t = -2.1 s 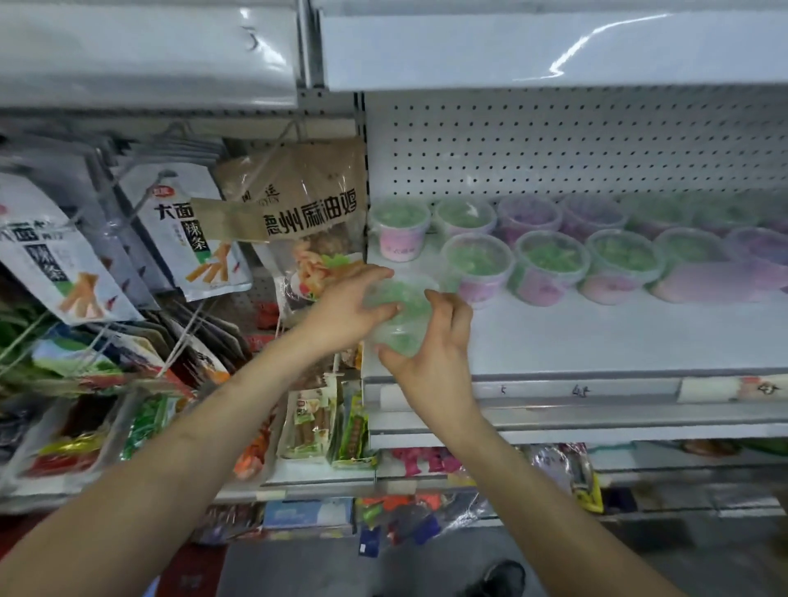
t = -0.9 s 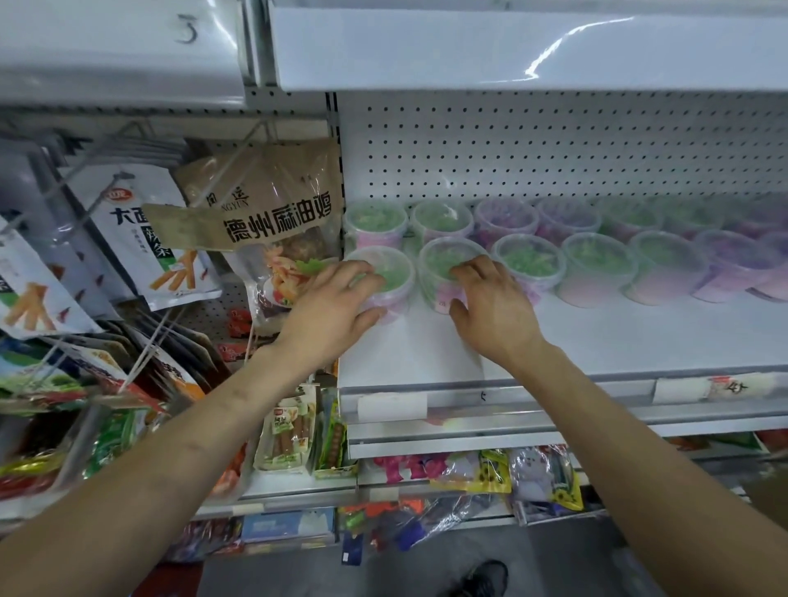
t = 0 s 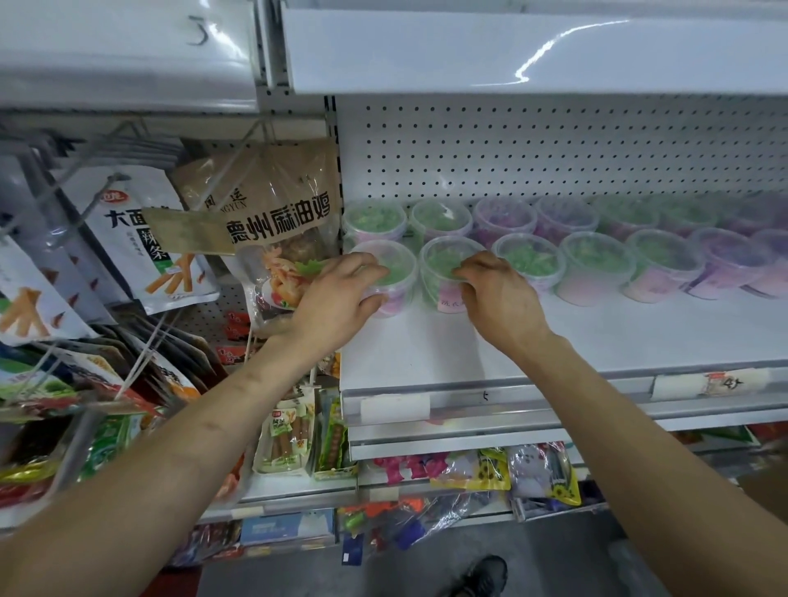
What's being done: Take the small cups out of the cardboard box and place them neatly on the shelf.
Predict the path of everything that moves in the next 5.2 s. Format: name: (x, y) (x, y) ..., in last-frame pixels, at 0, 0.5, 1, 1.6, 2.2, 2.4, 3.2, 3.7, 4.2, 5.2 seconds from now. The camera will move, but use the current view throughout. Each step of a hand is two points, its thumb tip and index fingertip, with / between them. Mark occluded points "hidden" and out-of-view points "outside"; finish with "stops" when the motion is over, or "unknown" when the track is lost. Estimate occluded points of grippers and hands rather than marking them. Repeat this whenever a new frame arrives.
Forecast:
left hand: (378, 300)/(382, 273) (435, 312)/(435, 268) outside outside outside outside outside outside outside outside
right hand: (473, 287)/(462, 281) (507, 314)/(514, 273) outside outside outside outside outside outside outside outside

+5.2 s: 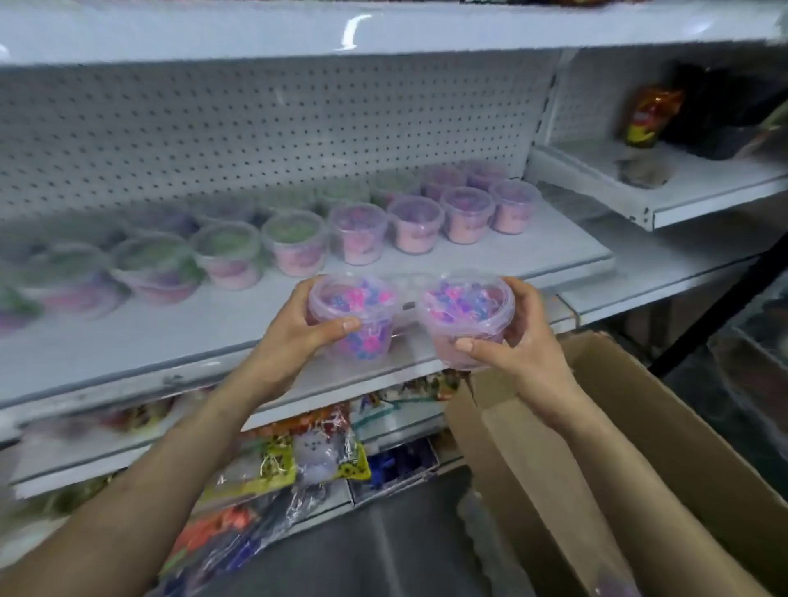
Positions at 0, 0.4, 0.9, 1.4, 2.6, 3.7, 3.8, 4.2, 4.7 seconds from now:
clear cup with purple, pink and blue contents: (355, 315) (29, 358) outside outside outside (4, 330) (13, 336) outside outside
clear cup with purple, pink and blue contents: (465, 318) (187, 324) outside outside outside outside outside outside outside
left hand: (358, 322)/(343, 282) outside/(22, 316) outside outside outside outside outside outside outside
right hand: (459, 348)/(494, 284) (173, 365)/(224, 284) outside/(47, 330) outside outside (7, 359)/(52, 294) (15, 367)/(54, 304) (82, 336)/(53, 303) (43, 350)/(37, 332)

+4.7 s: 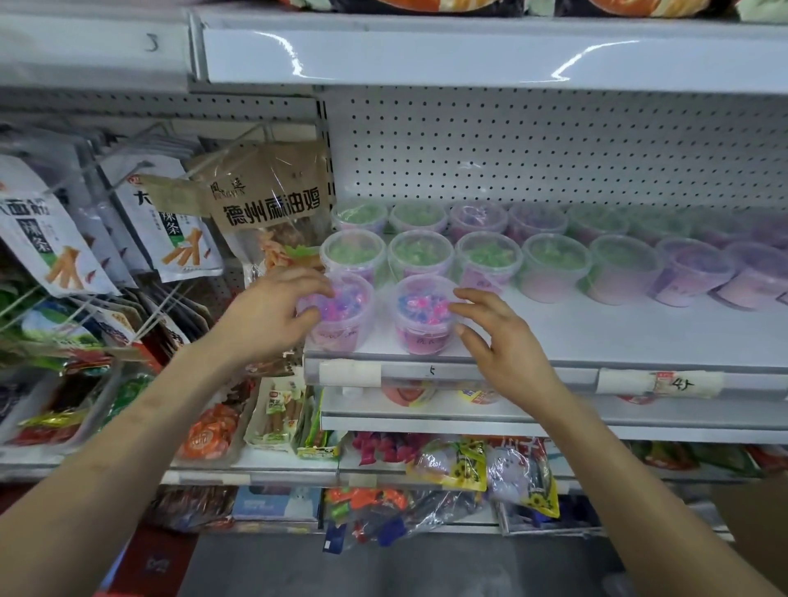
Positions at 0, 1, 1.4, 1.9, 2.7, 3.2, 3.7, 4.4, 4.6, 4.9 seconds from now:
left hand: (317, 308)/(330, 297) (352, 327)/(362, 293) (591, 435)/(612, 364) outside outside outside outside outside outside outside
right hand: (461, 326)/(450, 308) (453, 333)/(452, 304) (609, 438)/(667, 386) outside outside outside outside outside outside outside

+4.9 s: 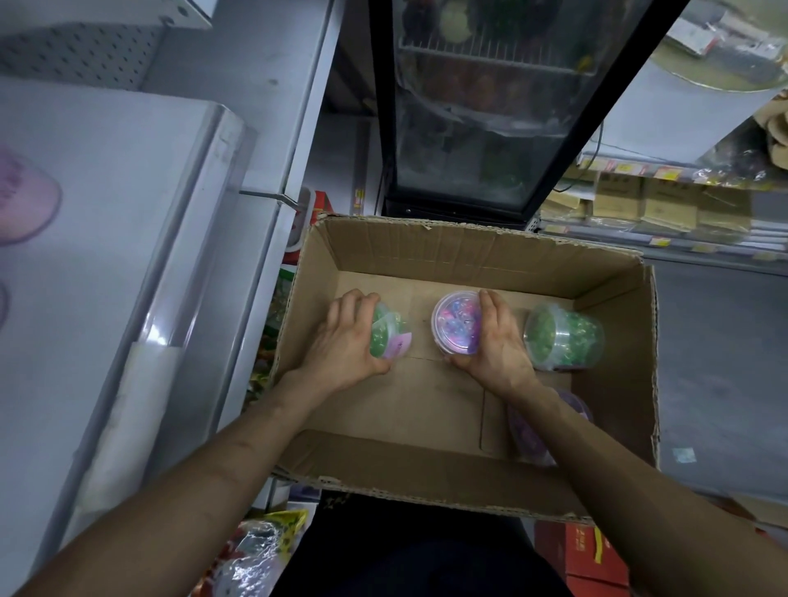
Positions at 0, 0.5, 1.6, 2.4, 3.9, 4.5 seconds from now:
clear cup with green contents and pink label: (385, 332) (397, 341) outside hidden hidden outside
clear cup with purple, pink and blue contents: (459, 324) (461, 323) (299, 531) hidden hidden hidden
left hand: (397, 362)/(376, 298) (390, 382)/(403, 302) outside unknown
right hand: (446, 359)/(488, 295) (448, 353)/(488, 291) (315, 525)/(223, 394) outside unknown

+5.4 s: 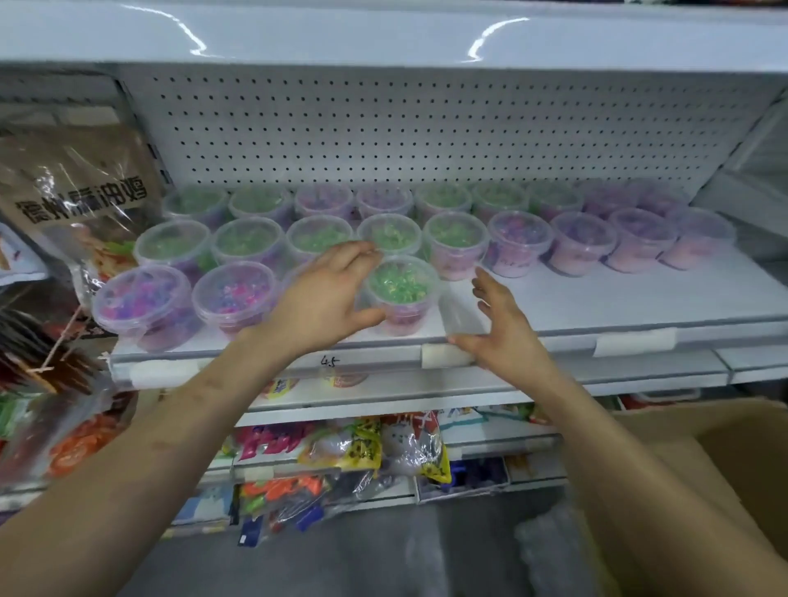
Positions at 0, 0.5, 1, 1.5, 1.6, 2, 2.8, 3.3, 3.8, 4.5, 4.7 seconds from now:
clear cup with purple, pink and blue contents: hidden outside outside outside outside outside (691, 532) (694, 534) (740, 459) (561, 323) (522, 309)
clear cup with green contents and pink label: outside outside outside outside outside outside outside outside outside (670, 325) (635, 314)
left hand: (388, 312)/(376, 254) (669, 453)/(681, 383) outside outside outside outside (683, 539)/(718, 498) (676, 545)/(734, 515) (781, 502)/(731, 407) (599, 328)/(546, 274) (558, 318)/(510, 267)
right hand: (448, 337)/(477, 271) (710, 490)/(779, 442) outside outside outside outside outside outside outside (669, 345)/(679, 278) (632, 332)/(643, 267)

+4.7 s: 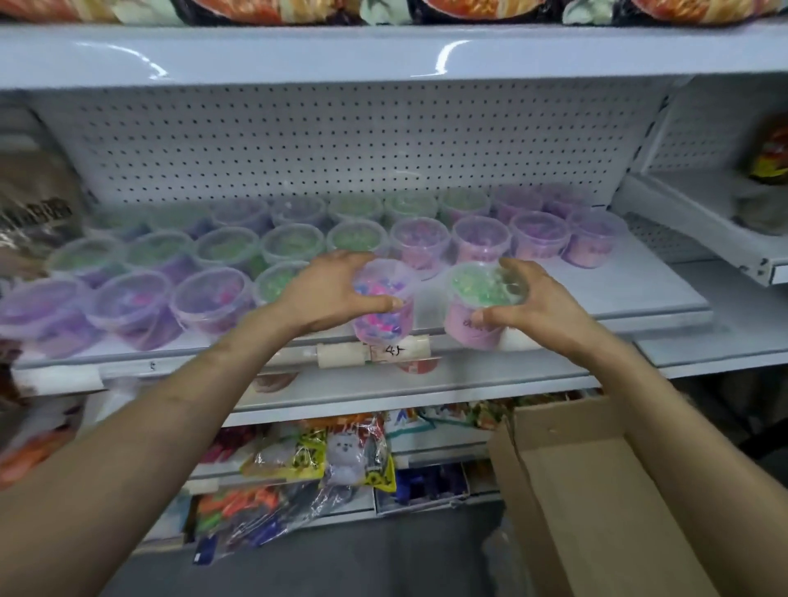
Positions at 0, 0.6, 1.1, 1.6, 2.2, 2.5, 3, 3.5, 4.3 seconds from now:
clear cup with purple, pink and blue contents: (383, 302) (375, 287) (373, 292) (374, 294) (371, 285) (371, 285) (371, 285) (389, 292) (372, 291)
clear cup with green contents and pink label: (484, 302) (442, 279) (444, 285) (439, 287) (456, 289) (456, 289) (456, 289) (448, 285) (436, 284)
left hand: (402, 307)/(378, 264) (385, 312)/(374, 258) (380, 304)/(376, 275) (383, 309)/(381, 276) (473, 278)/(463, 236) (522, 254)/(504, 223) (425, 266)/(396, 259) (403, 299)/(393, 285) (367, 311)/(376, 286)
right hand: (474, 318)/(501, 259) (436, 300)/(454, 245) (446, 294)/(448, 253) (444, 302)/(445, 281) (552, 273)/(554, 249) (596, 281)/(597, 254) (507, 294)/(501, 266) (453, 308)/(445, 286) (444, 300)/(430, 282)

